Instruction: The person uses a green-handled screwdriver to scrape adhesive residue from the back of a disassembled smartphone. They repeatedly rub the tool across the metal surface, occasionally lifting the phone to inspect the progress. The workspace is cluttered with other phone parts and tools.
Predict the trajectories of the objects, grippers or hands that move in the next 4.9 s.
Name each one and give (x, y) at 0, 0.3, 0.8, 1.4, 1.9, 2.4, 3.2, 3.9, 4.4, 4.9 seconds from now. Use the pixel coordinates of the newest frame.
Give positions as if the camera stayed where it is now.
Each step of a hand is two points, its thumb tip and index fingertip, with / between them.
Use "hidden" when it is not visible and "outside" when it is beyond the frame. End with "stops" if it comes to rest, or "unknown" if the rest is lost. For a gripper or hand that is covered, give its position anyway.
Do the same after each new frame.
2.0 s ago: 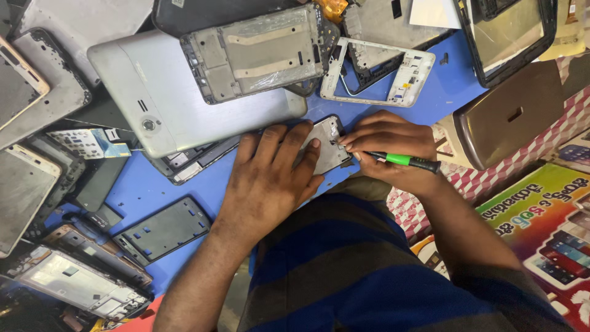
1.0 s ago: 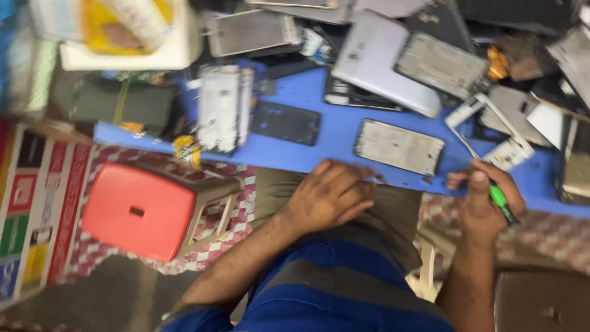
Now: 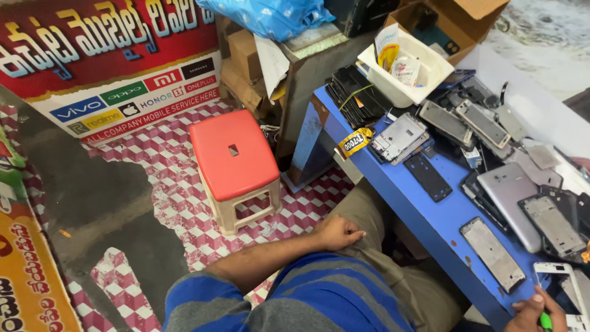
green-handled screwdriver: (544, 317) (553, 323) (497, 261) (519, 223) (530, 206) (574, 201) outside outside outside (583, 188)
grey phone midframe with two beige strips: (553, 226) (553, 226) (553, 226) (553, 226) (553, 226) (545, 197) (583, 185) outside outside outside
dark grey phone back panel: (562, 203) (562, 203) (562, 203) (562, 203) (562, 203) (545, 192) (552, 186) (549, 179) (552, 178) (556, 174)
left hand: (364, 235)/(348, 241) (366, 237)/(350, 242) (366, 236)/(350, 242) (377, 232)/(364, 240) (365, 222)/(350, 229) (358, 212)/(342, 219) (355, 196)/(350, 201) (355, 193)/(349, 199) stops
right hand: (538, 288)/(543, 282) (518, 285)/(518, 256) (474, 247)/(471, 233) (501, 208)/(503, 197) (520, 186)/(519, 180) (576, 183)/(564, 185) outside/(589, 165) (588, 175)/outside (588, 176)/outside (578, 174)/outside

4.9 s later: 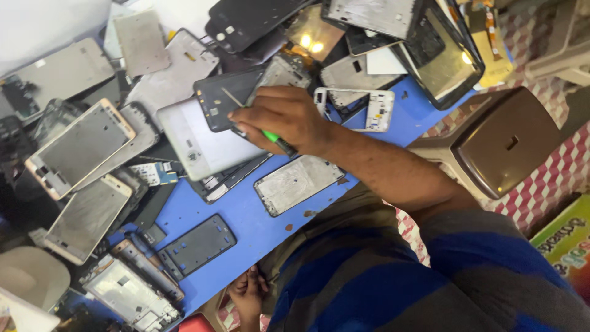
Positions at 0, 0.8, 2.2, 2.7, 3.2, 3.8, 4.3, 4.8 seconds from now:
green-handled screwdriver: (262, 127) (262, 125) (269, 124) (300, 90) (356, 166) (354, 172) (344, 175) (337, 185)
grey phone midframe with two beige strips: (275, 90) (270, 85) (286, 76) (254, 107) (236, 111) stops
dark grey phone back panel: (230, 97) (227, 96) (241, 91) (200, 110) stops
left hand: (252, 267)/(261, 276) (246, 268)/(255, 280) (245, 256)/(255, 272) (250, 269)/(260, 282) (284, 273)/(274, 263) (279, 210)/(256, 192) stops
right hand: (240, 124)/(237, 116) (241, 122)/(237, 114) (248, 124)/(250, 116) (280, 85)/(274, 55) (332, 164)/(329, 159) (330, 173)/(331, 169) (321, 181)/(321, 175) (317, 187)/(317, 181)

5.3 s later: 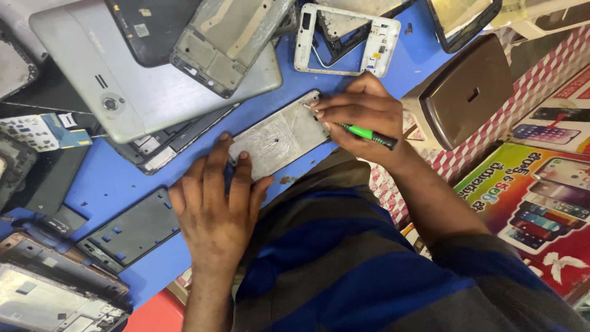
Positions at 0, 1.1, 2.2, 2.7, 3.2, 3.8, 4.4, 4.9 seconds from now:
green-handled screwdriver: (351, 128) (343, 148) (348, 138) (344, 138) (340, 144) (348, 138) stops

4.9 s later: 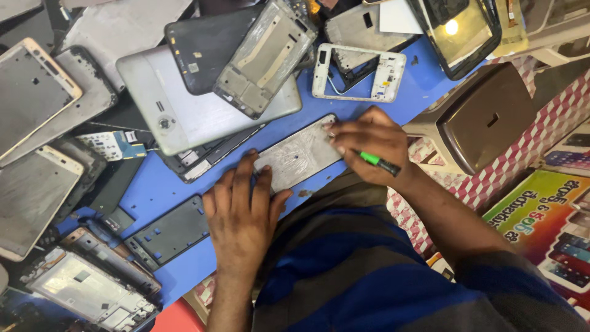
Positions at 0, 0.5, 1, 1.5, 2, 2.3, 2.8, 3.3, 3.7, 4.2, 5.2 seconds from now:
green-handled screwdriver: (361, 154) (360, 163) (363, 153) (369, 152) (372, 152) (367, 161) (366, 157) (363, 158) (365, 155) (365, 157) (355, 167)
phone with scratched silver back and black rim: (298, 156) (298, 154) (298, 155) (299, 157) (302, 159) (302, 162) (302, 162) (305, 165) stops
left hand: (290, 193)/(265, 170) (290, 193)/(266, 169) (291, 194)/(266, 170) (291, 194)/(265, 173) (293, 196)/(269, 175) (293, 198)/(270, 176) (294, 199)/(271, 176) (301, 201)/(273, 181) stops
right hand: (333, 150)/(332, 149) (336, 155)/(332, 151) (336, 156)/(334, 156) (350, 149)/(343, 144) (345, 156)/(342, 154) (343, 158)/(340, 154) (343, 155)/(340, 151) (343, 151)/(339, 146) (341, 149)/(336, 144) (341, 153)/(337, 148) (330, 161)/(328, 158)

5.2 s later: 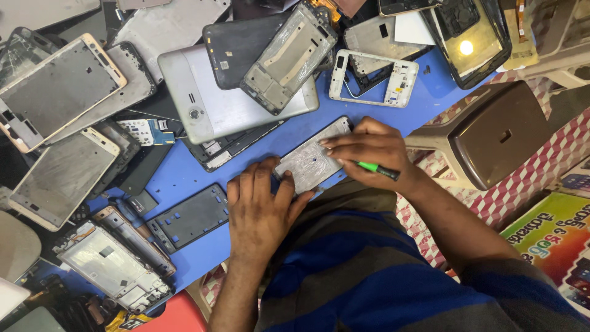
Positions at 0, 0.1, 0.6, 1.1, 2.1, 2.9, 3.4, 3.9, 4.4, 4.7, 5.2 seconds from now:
green-handled screwdriver: (360, 163) (364, 157) (359, 168) (364, 161) (362, 168) (374, 155) (375, 154) (373, 159) (374, 158) (377, 153) (384, 150)
right hand: (338, 156)/(336, 153) (338, 154)/(336, 152) (337, 155)/(335, 155) (335, 156)/(334, 157) (341, 153)/(334, 151) (353, 149)/(344, 143) (354, 151)/(346, 144) (351, 157)/(344, 151) (353, 158)/(347, 153) (355, 155)/(351, 150) (361, 154)/(359, 149)

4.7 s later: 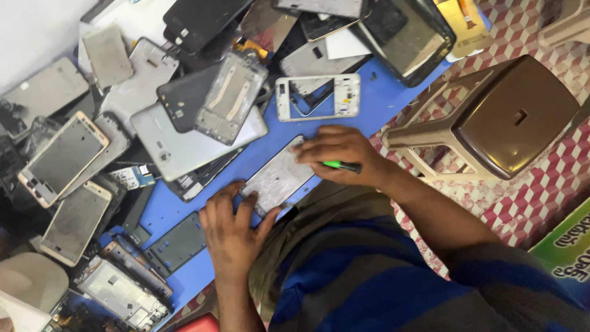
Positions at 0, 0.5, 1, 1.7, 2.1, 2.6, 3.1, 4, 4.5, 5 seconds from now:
green-handled screwdriver: (327, 162) (332, 159) (329, 157) (332, 153) (328, 159) (321, 173) (317, 182) (319, 180) (317, 178) (310, 184)
right hand: (309, 167)/(300, 163) (313, 165)/(306, 161) (312, 156)/(304, 154) (312, 157)/(308, 155) (312, 160)/(303, 155) (306, 162)/(297, 159) (300, 169)/(293, 165) (302, 172)/(291, 168) (298, 175)/(290, 172) (297, 174)/(286, 170)

